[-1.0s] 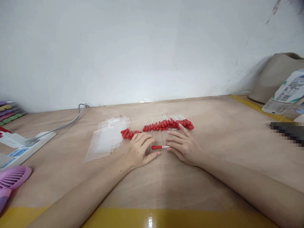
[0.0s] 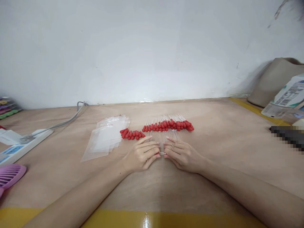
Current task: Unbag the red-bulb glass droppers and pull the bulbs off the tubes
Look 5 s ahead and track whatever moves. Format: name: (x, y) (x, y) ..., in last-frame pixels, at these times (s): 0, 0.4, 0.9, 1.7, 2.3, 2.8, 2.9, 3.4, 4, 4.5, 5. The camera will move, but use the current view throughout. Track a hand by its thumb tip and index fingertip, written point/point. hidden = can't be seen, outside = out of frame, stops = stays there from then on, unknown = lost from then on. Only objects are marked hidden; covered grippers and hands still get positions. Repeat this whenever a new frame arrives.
red rubber bulb: (158, 153) (158, 154) (158, 154) (158, 155) (158, 158) (131, 128) (123, 125) (123, 130) hidden hidden hidden
clear glass dropper tube: (164, 153) (163, 155) (164, 155) (164, 155) (166, 158) (171, 141) (170, 137) (155, 134) hidden hidden hidden
left hand: (158, 155)/(161, 153) (157, 156)/(161, 156) (161, 155)/(163, 149) (161, 157)/(158, 156) (162, 162)/(156, 159) (132, 130)/(135, 131) (124, 127)/(127, 122) (127, 129)/(127, 129) (129, 129)/(130, 131) (124, 127)/(124, 126) (150, 127)/(148, 128)
right hand: (166, 156)/(165, 155) (166, 157)/(164, 156) (165, 154)/(161, 147) (167, 158)/(164, 157) (172, 159)/(168, 156) (179, 144)/(174, 140) (178, 143)/(172, 137) (158, 136)/(157, 139) (146, 154)/(152, 143) (166, 150)/(167, 142) (176, 145)/(175, 140)

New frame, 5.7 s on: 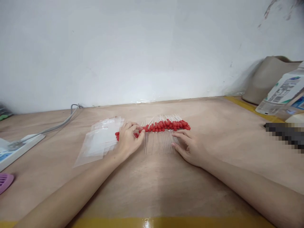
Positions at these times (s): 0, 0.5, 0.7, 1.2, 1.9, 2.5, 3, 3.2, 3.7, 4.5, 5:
red rubber bulb: (141, 129) (154, 148) (153, 150) (157, 152) (158, 154) (157, 155) (132, 134) (127, 130) (123, 135) hidden hidden
clear glass dropper tube: hidden (164, 148) (164, 150) (162, 152) (163, 154) (165, 155) (169, 134) (165, 135) (149, 141) hidden hidden
left hand: (142, 131)/(143, 132) (147, 150)/(149, 149) (150, 154)/(154, 145) (158, 155)/(162, 150) (158, 156)/(161, 152) (156, 156)/(159, 154) (133, 138)/(138, 130) (127, 133)/(129, 126) (129, 134)/(127, 132) (133, 138)/(131, 134) (130, 134)/(128, 134)
right hand: (175, 144)/(172, 135) (168, 149)/(164, 145) (168, 150)/(165, 149) (165, 154)/(160, 149) (166, 156)/(165, 157) (173, 156)/(169, 154) (177, 141)/(172, 135) (169, 138)/(166, 138) (148, 144)/(151, 144) (156, 153)/(158, 139) (172, 154)/(172, 142)

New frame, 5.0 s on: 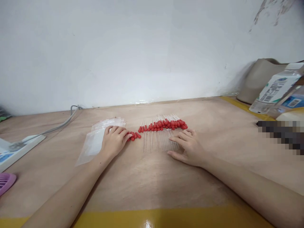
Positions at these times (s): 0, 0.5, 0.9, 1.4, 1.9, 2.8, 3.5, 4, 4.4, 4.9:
red rubber bulb: (140, 129) (140, 129) (140, 129) (140, 128) (145, 141) (158, 150) (157, 153) (156, 154) (149, 152) (118, 120)
clear glass dropper tube: hidden hidden hidden hidden (158, 139) (162, 149) (162, 152) (163, 154) (166, 151) (161, 135)
left hand: (130, 133)/(128, 133) (129, 129)/(128, 128) (138, 127)/(135, 130) (139, 125)/(135, 127) (145, 143)/(145, 140) (157, 153)/(161, 147) (158, 154)/(160, 152) (159, 157)/(160, 154) (151, 151)/(151, 150) (118, 123)/(122, 119)
right hand: (170, 151)/(170, 140) (171, 150)/(171, 140) (171, 150)/(171, 140) (171, 149)/(171, 140) (171, 147)/(172, 127) (164, 152)/(158, 148) (165, 155)/(163, 156) (169, 156)/(165, 154) (174, 153)/(167, 150) (164, 137)/(159, 135)

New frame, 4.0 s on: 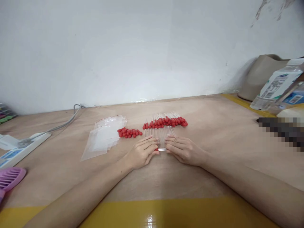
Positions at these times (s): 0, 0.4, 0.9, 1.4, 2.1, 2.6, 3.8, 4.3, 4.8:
red rubber bulb: (156, 149) (149, 148) (120, 118) (122, 122) hidden hidden hidden hidden hidden
clear glass dropper tube: (163, 149) (166, 146) (161, 131) (152, 136) hidden hidden hidden hidden hidden
red rubber bulb: (144, 127) (144, 127) (144, 127) (144, 127) (144, 127) (144, 127) (151, 141) (159, 142) (159, 144)
left hand: (159, 153)/(160, 149) (151, 147)/(152, 146) (120, 120)/(123, 116) (123, 124)/(120, 122) (121, 122)/(118, 124) (143, 131)/(140, 130) (148, 144)/(149, 143) (159, 145)/(162, 139) (159, 146)/(162, 141)
right hand: (169, 152)/(165, 150) (174, 149)/(167, 146) (164, 134)/(159, 132) (154, 134)/(154, 138) (145, 144)/(150, 135) (176, 138)/(176, 135) (165, 144)/(162, 138) (165, 143)/(162, 141) (164, 145)/(161, 143)

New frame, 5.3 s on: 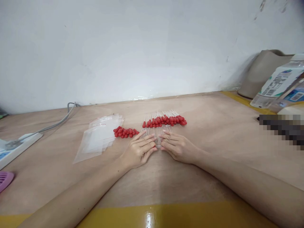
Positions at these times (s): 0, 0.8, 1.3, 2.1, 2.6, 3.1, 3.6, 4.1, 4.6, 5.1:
red rubber bulb: (156, 147) (151, 145) (128, 119) (132, 130) hidden hidden hidden hidden hidden hidden
clear glass dropper tube: (161, 147) (165, 144) (162, 129) (149, 138) hidden hidden hidden hidden hidden hidden
red rubber bulb: (144, 125) (144, 125) (144, 125) (144, 125) (144, 125) (144, 125) (142, 123) (151, 140) (154, 144) (156, 145)
clear glass dropper tube: hidden hidden hidden hidden hidden hidden hidden (161, 135) (164, 143) (163, 144)
left hand: (155, 149)/(158, 146) (151, 147)/(153, 144) (130, 121)/(132, 120) (139, 131)/(135, 132) (137, 129)/(134, 129) (145, 125)/(142, 126) (144, 120)/(141, 124) (148, 143)/(149, 142) (150, 149)/(153, 144) (158, 148)/(160, 142)
right hand: (162, 148)/(162, 148) (173, 145)/(169, 144) (165, 131)/(163, 131) (144, 149)/(151, 140) (147, 149)/(151, 136) (171, 142)/(169, 130) (171, 140)/(169, 130) (172, 144)/(167, 131) (168, 143)/(165, 142) (167, 144)/(164, 143)

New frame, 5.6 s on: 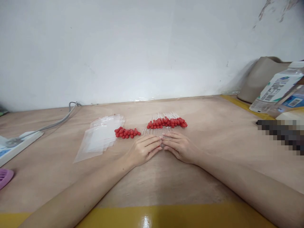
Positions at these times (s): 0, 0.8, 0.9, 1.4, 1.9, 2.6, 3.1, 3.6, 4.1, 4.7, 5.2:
red rubber bulb: (160, 146) (159, 148) (159, 148) (158, 149) (159, 149) (159, 148) (159, 150) (130, 124) (116, 121) (111, 126) hidden
clear glass dropper tube: (164, 146) (164, 148) (163, 148) (163, 149) (164, 149) (163, 148) (165, 150) (175, 128) (176, 130) (174, 136) hidden
left hand: (160, 149)/(164, 144) (159, 149)/(161, 148) (159, 149)/(161, 149) (158, 150)/(159, 151) (159, 151)/(160, 149) (159, 151)/(161, 148) (160, 153)/(159, 151) (130, 127)/(133, 123) (118, 122)/(114, 120) (119, 123)/(116, 127) (133, 125)/(130, 127)
right hand: (165, 148)/(160, 144) (166, 150)/(165, 150) (166, 150)/(165, 150) (167, 151)/(165, 149) (168, 151)/(166, 150) (166, 151)/(164, 148) (170, 153)/(165, 150) (182, 133)/(177, 129) (181, 133)/(179, 134) (173, 138)/(174, 135) (173, 139)/(175, 136)

